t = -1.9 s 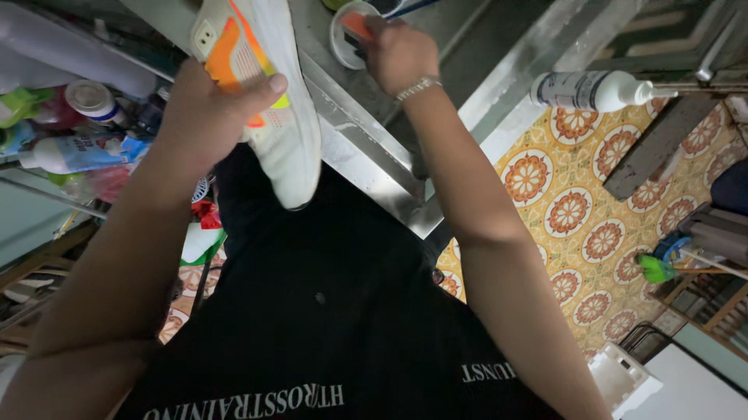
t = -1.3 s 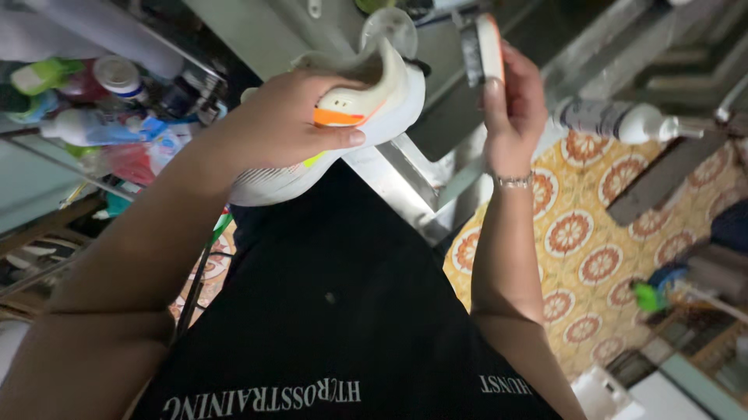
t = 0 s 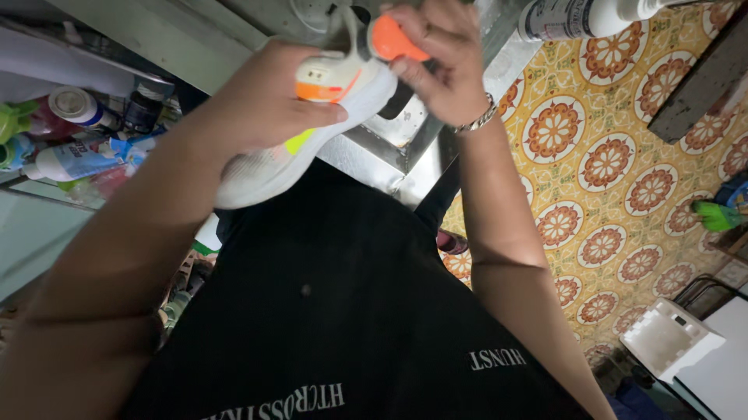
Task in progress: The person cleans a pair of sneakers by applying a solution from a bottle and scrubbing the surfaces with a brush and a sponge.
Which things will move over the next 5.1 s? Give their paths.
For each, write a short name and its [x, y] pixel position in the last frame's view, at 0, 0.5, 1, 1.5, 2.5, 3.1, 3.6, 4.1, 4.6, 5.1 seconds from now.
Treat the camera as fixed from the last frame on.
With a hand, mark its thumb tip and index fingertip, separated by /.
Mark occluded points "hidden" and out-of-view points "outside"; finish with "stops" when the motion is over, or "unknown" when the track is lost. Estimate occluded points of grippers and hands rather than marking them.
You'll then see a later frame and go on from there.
white sneaker with orange accents: [316, 117] [298, 125] [323, 115] [300, 132] [306, 116] [305, 55] [308, 65] [338, 49] [248, 69] [207, 52]
orange scrub brush: [395, 39] [332, 105] [394, 37] [338, 99] [342, 115] [418, 77] [395, 118] [457, 49] [378, 4] hidden
left hand: [340, 118]/[334, 69] [352, 113]/[347, 72] [352, 117]/[343, 84] [349, 120]/[350, 66] [338, 124]/[328, 38] [369, 112]/[362, 75] [380, 124]/[366, 99] [298, 107]/[311, 87] [280, 166]/[230, 96] [245, 153]/[186, 89]
right hand: [373, 79]/[376, 36] [349, 121]/[349, 70] [364, 83]/[366, 38] [361, 104]/[368, 56] [359, 117]/[365, 76] [403, 108]/[439, 50] [396, 134]/[415, 85] [425, 73]/[452, 17] [379, 14]/outside [324, 16]/[320, 9]

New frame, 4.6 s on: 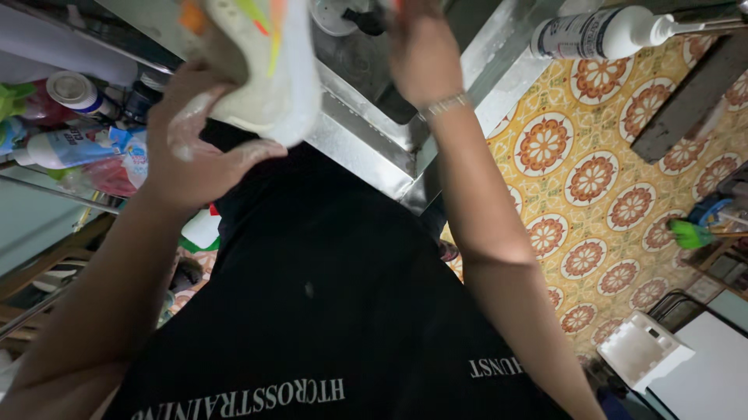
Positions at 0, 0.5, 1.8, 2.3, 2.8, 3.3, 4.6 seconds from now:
white sneaker with orange accents: [263, 64] [223, 43] [336, 46] [334, 63] [347, 54] [342, 81] outside
orange scrub brush: [392, 9] hidden [355, 117] [388, 84] [330, 141] [367, 45] [474, 68]
left hand: [286, 164]/[243, 90] [251, 147]/[196, 78] [362, 132]/[347, 79] [348, 145]/[336, 94] [335, 147]/[321, 122] [337, 143]/[331, 103] [354, 50]/[343, 13]
right hand: [392, 19]/[400, 1] [333, 14]/[329, 7] [375, 119]/[381, 75] [376, 117]/[378, 78] [361, 134]/[352, 99] [360, 96]/[358, 52] [465, 81]/[504, 40]

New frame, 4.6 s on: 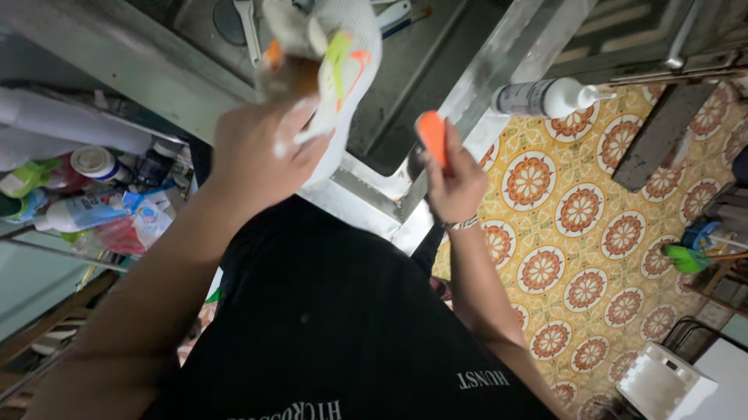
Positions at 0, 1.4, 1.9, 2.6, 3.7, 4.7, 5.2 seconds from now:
white sneaker with orange accents: [333, 76] hidden outside stops
orange scrub brush: [432, 139] [414, 83] hidden hidden hidden hidden hidden
white sneaker with neon green sole: hidden [281, 33] [211, 56] [216, 64] [284, 80] [263, 94] [275, 96]
left hand: [329, 135]/[319, 109] [256, 4]/[247, 9] [140, 108]/[167, 90] [132, 89]/[180, 64] [269, 95]/outside [287, 111]/[290, 32] [325, 106]/[311, 32]
right hand: [427, 149]/[453, 118] [407, 99]/[433, 73] [257, 48]/[267, 58] [302, 55]/[302, 48] [297, 172]/[324, 78] [330, 84]/[321, 62] [390, 97]/[415, 66]

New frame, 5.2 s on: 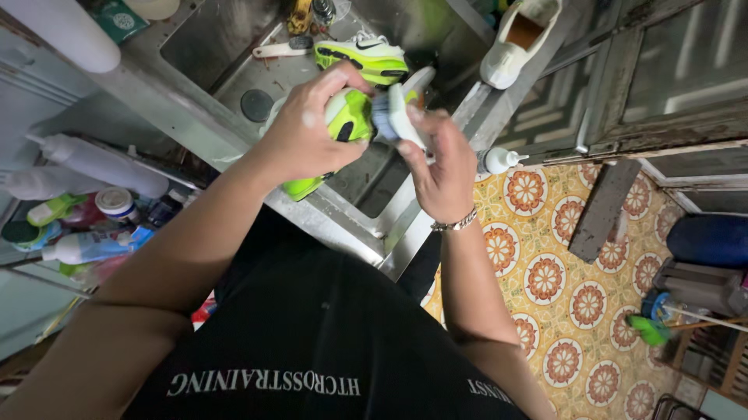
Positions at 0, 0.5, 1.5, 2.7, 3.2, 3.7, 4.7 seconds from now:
white sneaker with neon green sole: [333, 131] [326, 130] [322, 135] [324, 144] [324, 139] [323, 143] [316, 140]
white scrub brush with blue-gray bristles: [397, 115] [377, 100] [367, 109] [357, 119] [343, 145] [349, 153] [333, 166]
left hand: [363, 139]/[363, 94] [354, 129]/[350, 82] [345, 115]/[337, 79] [317, 105]/[329, 90] [306, 108]/[328, 90] [303, 103]/[317, 86] [307, 116]/[305, 106]
right hand: [406, 137]/[423, 119] [373, 124]/[383, 82] [359, 134]/[374, 97] [352, 151]/[367, 121] [345, 168]/[362, 137] [346, 171]/[359, 142] [335, 182]/[348, 148]

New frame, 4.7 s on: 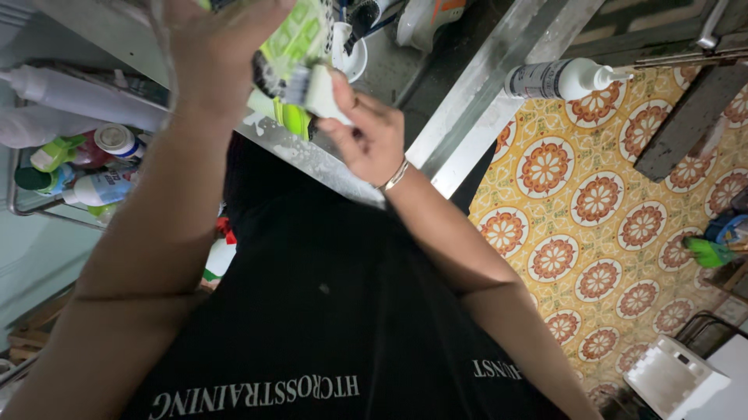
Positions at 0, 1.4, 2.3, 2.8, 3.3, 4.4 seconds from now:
white sneaker with neon green sole: [290, 56] [240, 138] [286, 146] [294, 147] [299, 141] [306, 129]
white scrub brush with blue-gray bristles: [318, 92] [271, 105] [321, 116] [346, 80] [337, 136] [374, 95]
left hand: [272, 19]/[266, 2] [233, 161]/[205, 113] [272, 181]/[249, 129] [276, 186]/[257, 132] [270, 181]/[256, 132] [278, 160]/[269, 120]
right hand: [324, 113]/[335, 64] [300, 124]/[291, 88] [339, 138]/[336, 118] [349, 131]/[343, 121] [370, 146]/[363, 121] [370, 137]/[371, 96]

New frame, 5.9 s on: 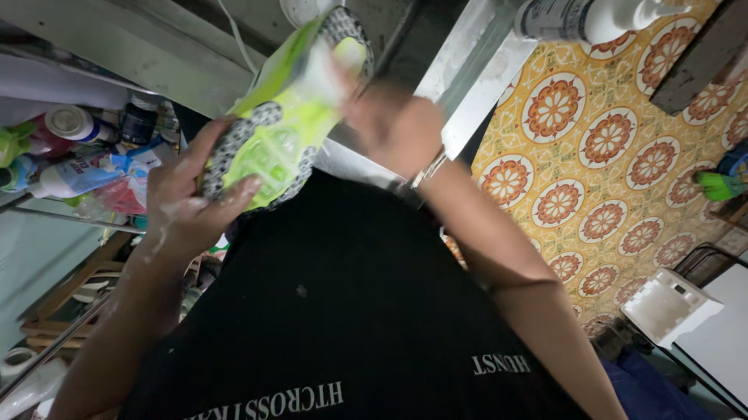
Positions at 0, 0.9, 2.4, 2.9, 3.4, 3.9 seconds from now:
white sneaker with neon green sole: [290, 117] [279, 100] [275, 82] [293, 79] stops
white scrub brush with blue-gray bristles: [324, 75] [306, 119] [355, 90] [335, 152] [351, 120] [360, 109]
left hand: [259, 180]/[233, 119] [239, 158]/[212, 108] [301, 143]/[273, 99] [320, 146]/[320, 102] [321, 143]/[323, 105] [325, 145]/[324, 110]
right hand: [350, 92]/[346, 52] [347, 124]/[345, 79] [367, 121]/[365, 84] [364, 159]/[362, 121] [362, 157]/[360, 119] [364, 149]/[357, 106]

